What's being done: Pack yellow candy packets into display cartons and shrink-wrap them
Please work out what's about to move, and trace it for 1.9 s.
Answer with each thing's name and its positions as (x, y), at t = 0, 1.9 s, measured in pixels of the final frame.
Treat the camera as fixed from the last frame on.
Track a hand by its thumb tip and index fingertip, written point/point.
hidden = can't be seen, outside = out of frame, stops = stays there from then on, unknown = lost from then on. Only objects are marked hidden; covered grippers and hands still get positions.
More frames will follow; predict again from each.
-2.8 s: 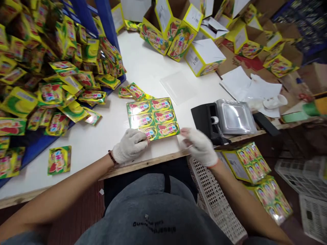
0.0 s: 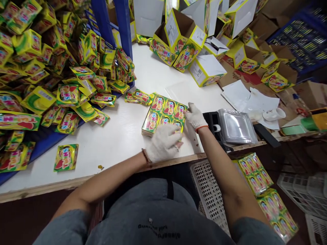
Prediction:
filled yellow display carton: (165, 117) (165, 110)
left hand: (181, 142)/(181, 136) (167, 133)/(166, 135)
right hand: (182, 109)/(184, 104) (209, 160)/(214, 167)

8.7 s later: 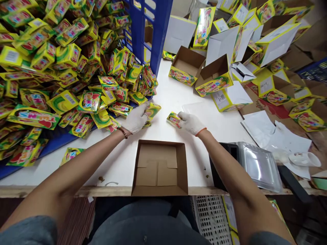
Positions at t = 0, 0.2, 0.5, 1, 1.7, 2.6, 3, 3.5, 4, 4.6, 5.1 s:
yellow candy packet: (174, 120) (177, 135) (147, 163) (150, 169) (157, 176) (154, 181) (152, 184) stops
yellow candy packet: (152, 111) (144, 119) (128, 136) (146, 143) (160, 145) (175, 179) (166, 159) (154, 163) (154, 167) stops
yellow candy packet: (142, 125) (142, 125) (142, 125) (142, 125) (142, 125) (142, 125) (142, 121) (145, 129) (158, 141) (153, 152) (150, 154)
yellow candy packet: (72, 157) (72, 157) (72, 157) (72, 157) (72, 157) (72, 157) (72, 157) (72, 157) (72, 157) (72, 157) (85, 159)
right hand: (177, 122)/(177, 122) (178, 133)/(181, 137) (158, 173)/(161, 178) (156, 167)/(149, 158) (167, 175)/(162, 169) (174, 175)/(163, 163) (167, 158)/(169, 153) (160, 167)/(162, 157) (163, 146)/(160, 140) (163, 156)/(160, 149) (156, 160)/(154, 158)

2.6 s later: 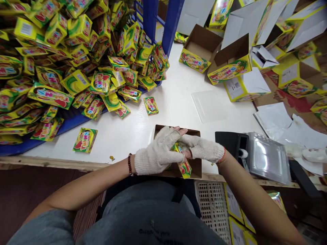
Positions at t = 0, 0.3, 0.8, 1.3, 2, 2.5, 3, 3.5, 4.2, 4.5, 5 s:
yellow candy packet: (182, 158) (172, 143) (159, 147) stops
yellow candy packet: (151, 105) (150, 103) (152, 114) (167, 120) (160, 135) (156, 137) (160, 136) stops
yellow candy packet: (85, 140) (85, 140) (85, 140) (85, 140) (85, 140) (95, 138) (182, 163) (176, 163) stops
yellow candy packet: (101, 82) (101, 82) (101, 82) (101, 82) (101, 82) (101, 82) (101, 82) (101, 82) (160, 137) (180, 143) (176, 151)
yellow candy packet: (122, 110) (122, 110) (122, 110) (122, 110) (122, 110) (122, 110) (122, 110) (122, 110) (122, 110) (122, 110) (126, 129)
yellow candy packet: (111, 101) (111, 101) (111, 101) (111, 101) (111, 101) (111, 101) (111, 101) (115, 103) (119, 105) stops
left hand: (177, 158)/(183, 159) (160, 119)/(162, 106) (154, 122)/(156, 109) (170, 141)/(164, 108) (154, 152)/(157, 137) (98, 146)/(89, 129) (158, 148)/(161, 138) unknown
right hand: (181, 153)/(170, 144) (173, 141)/(175, 138) (165, 151)/(167, 142) (171, 127)/(168, 122) (169, 141)/(166, 134) (162, 143)/(160, 142) (185, 157)/(181, 157) (177, 161)/(174, 155) (176, 133)/(169, 131) (185, 144)/(180, 141) (175, 150)/(175, 148)

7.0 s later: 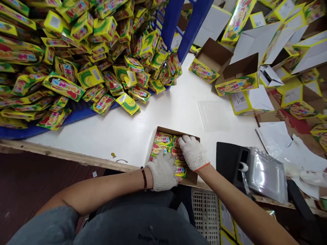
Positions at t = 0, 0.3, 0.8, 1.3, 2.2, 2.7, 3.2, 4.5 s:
yellow candy packet: (128, 103) (128, 103) (128, 103) (160, 129) (157, 166) stops
yellow candy packet: hidden hidden (137, 96) (137, 96) (170, 133) (174, 169) (178, 171) (178, 171)
yellow candy packet: hidden hidden hidden (135, 96) (135, 96) (141, 97) (172, 136) hidden
left hand: (182, 180)/(173, 170) (182, 179)/(173, 171) (157, 134)/(161, 133) (154, 131)/(153, 130) (160, 147)/(162, 125) (140, 98)/(144, 93) (162, 135)/(172, 131) (176, 157)/(175, 132)
right hand: (183, 144)/(179, 140) (181, 144)/(177, 139) (182, 152)/(173, 148) (168, 143)/(166, 134) (165, 148)/(164, 138) (160, 147)/(159, 149) (172, 131)/(174, 130) (185, 144)/(181, 134)

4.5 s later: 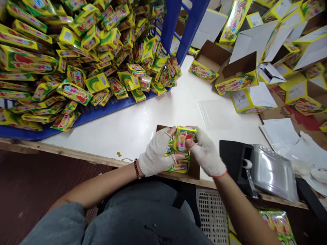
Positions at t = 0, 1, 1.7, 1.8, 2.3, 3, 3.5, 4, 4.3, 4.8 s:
yellow candy packet: (185, 139) (180, 152) (180, 152) (180, 152) (180, 152) hidden hidden hidden hidden hidden
yellow candy packet: hidden (171, 118) (166, 136) (166, 136) hidden hidden hidden hidden hidden hidden
yellow candy packet: hidden hidden (130, 83) (131, 81) (173, 116) (131, 139) (156, 140) (161, 140) (161, 139) (166, 140)
left hand: (178, 152)/(177, 128) (165, 128)/(171, 117) (134, 89)/(129, 84) (135, 86)/(131, 85) (180, 131)/(177, 119) (131, 146)/(125, 139) (156, 149)/(158, 134) (159, 148)/(164, 129) (160, 146)/(164, 128) (163, 147)/(168, 134)
right hand: (186, 140)/(182, 131) (175, 148)/(171, 147) unknown

